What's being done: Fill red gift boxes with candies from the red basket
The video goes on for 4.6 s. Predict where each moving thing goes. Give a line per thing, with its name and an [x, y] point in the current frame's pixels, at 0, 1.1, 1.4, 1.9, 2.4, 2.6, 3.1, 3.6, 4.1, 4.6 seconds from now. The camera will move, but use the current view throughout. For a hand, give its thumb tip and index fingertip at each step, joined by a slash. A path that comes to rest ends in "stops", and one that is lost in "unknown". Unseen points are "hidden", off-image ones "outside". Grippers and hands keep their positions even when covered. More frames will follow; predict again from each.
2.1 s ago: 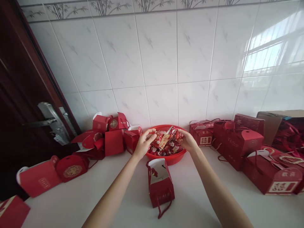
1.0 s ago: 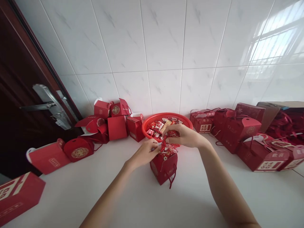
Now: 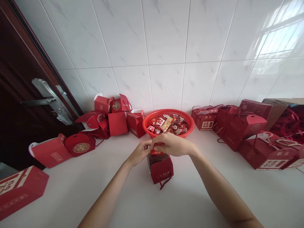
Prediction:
dark red gift box with cord handle: [161, 167] [161, 166] [161, 166] [160, 166] [160, 166] [160, 167] [163, 165] [163, 164] [164, 161] [185, 161]
left hand: [158, 149]/[155, 153] [152, 142]/[155, 139] [154, 150]/[157, 148] [149, 153]/[159, 155] [149, 147]/[156, 148] [155, 153]/[159, 147] [147, 160]/[155, 159] [150, 158]/[157, 163] [151, 151]/[157, 143] [153, 152]/[157, 145]
right hand: [157, 147]/[153, 153] [164, 164]/[161, 159] [166, 161]/[167, 157] [169, 158]/[167, 151] [171, 156]/[171, 148] [171, 157]/[171, 147] [177, 155]/[169, 145] [170, 159]/[167, 151] [175, 157]/[175, 157] [196, 166]/[197, 162]

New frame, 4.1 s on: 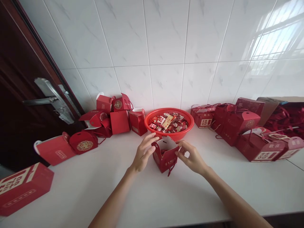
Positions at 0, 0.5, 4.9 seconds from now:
dark red gift box with cord handle: [166, 155] [186, 155] hidden
red gift box with cream double-happiness label: [25, 188] [25, 188] [128, 150]
left hand: [154, 146]/[159, 139] [156, 146]/[159, 140] [130, 139]/[126, 140]
right hand: [176, 151]/[177, 151] [197, 158]/[197, 155] [190, 175]/[185, 176]

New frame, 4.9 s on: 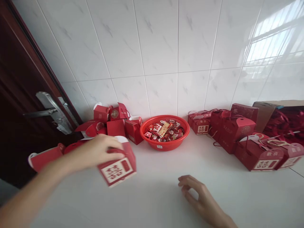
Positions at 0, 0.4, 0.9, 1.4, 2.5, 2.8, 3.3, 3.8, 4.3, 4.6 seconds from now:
red gift box with cream double-happiness label: [117, 163] [165, 163] [161, 161] [162, 164] [166, 167] [163, 166] stops
gold snack packet: [163, 130] [163, 130] [163, 130] [163, 130] [163, 130] [163, 130] [163, 130] [163, 130] [163, 121] hidden
left hand: [121, 151]/[117, 152] [170, 167]/[167, 171] [168, 169]/[165, 176] [162, 165]/[167, 167] [161, 179]/[161, 158] [160, 170]/[161, 160] [147, 160]/[151, 148] [146, 152]/[149, 150] [147, 150]/[150, 150] [145, 134]/[148, 137]
right hand: [184, 189]/[179, 190] [177, 155]/[170, 152] [164, 158]/[155, 153] [163, 157]/[164, 159] [181, 173]/[171, 154] [183, 147]/[177, 147] [180, 131]/[179, 131] [166, 134]/[164, 124] [164, 133]/[163, 127] [166, 132]/[166, 127]

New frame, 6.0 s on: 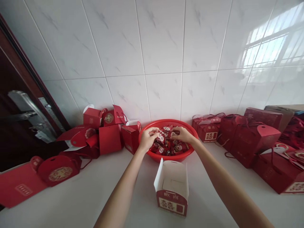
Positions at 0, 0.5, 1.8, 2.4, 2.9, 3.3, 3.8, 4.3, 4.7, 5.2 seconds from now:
bunch of dark red wrapped candies: [174, 134] [171, 133] [171, 129] [172, 128] [180, 124] [177, 126] [177, 128] [178, 127] [181, 125] [181, 125]
left hand: [159, 133]/[159, 130] [162, 135]/[161, 132] [164, 133]/[160, 142] [156, 133]/[158, 132] [162, 142]/[168, 141] [166, 147]/[166, 143] [163, 146]/[168, 138] [163, 133]/[164, 127] [161, 131]/[165, 130] [164, 133]/[167, 132]
right hand: [169, 137]/[168, 134] [167, 143]/[165, 139] [171, 132]/[174, 132] [173, 130]/[175, 130] [177, 126]/[180, 126] [175, 128]/[176, 128] [174, 129]/[176, 129] [174, 129]/[173, 128] [175, 124]/[177, 125] [175, 125]/[174, 124]

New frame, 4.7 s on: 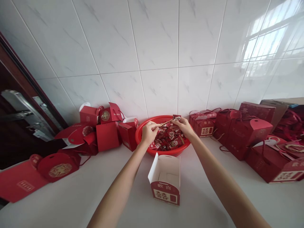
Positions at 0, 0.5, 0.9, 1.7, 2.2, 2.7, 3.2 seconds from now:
gold snack packet: [165, 124] [166, 122] [165, 124] [162, 130] stops
left hand: [157, 127]/[161, 126] [160, 129]/[163, 128] [166, 133]/[167, 129] [151, 129]/[153, 125] [155, 134]/[156, 132] [153, 126]/[155, 126] [152, 126]/[153, 123]
right hand: [171, 120]/[173, 121] [171, 121]/[170, 120] [170, 122]/[168, 121] [167, 126]/[169, 125] [167, 127]/[169, 125] [169, 124]/[171, 124] [168, 127]/[170, 125]

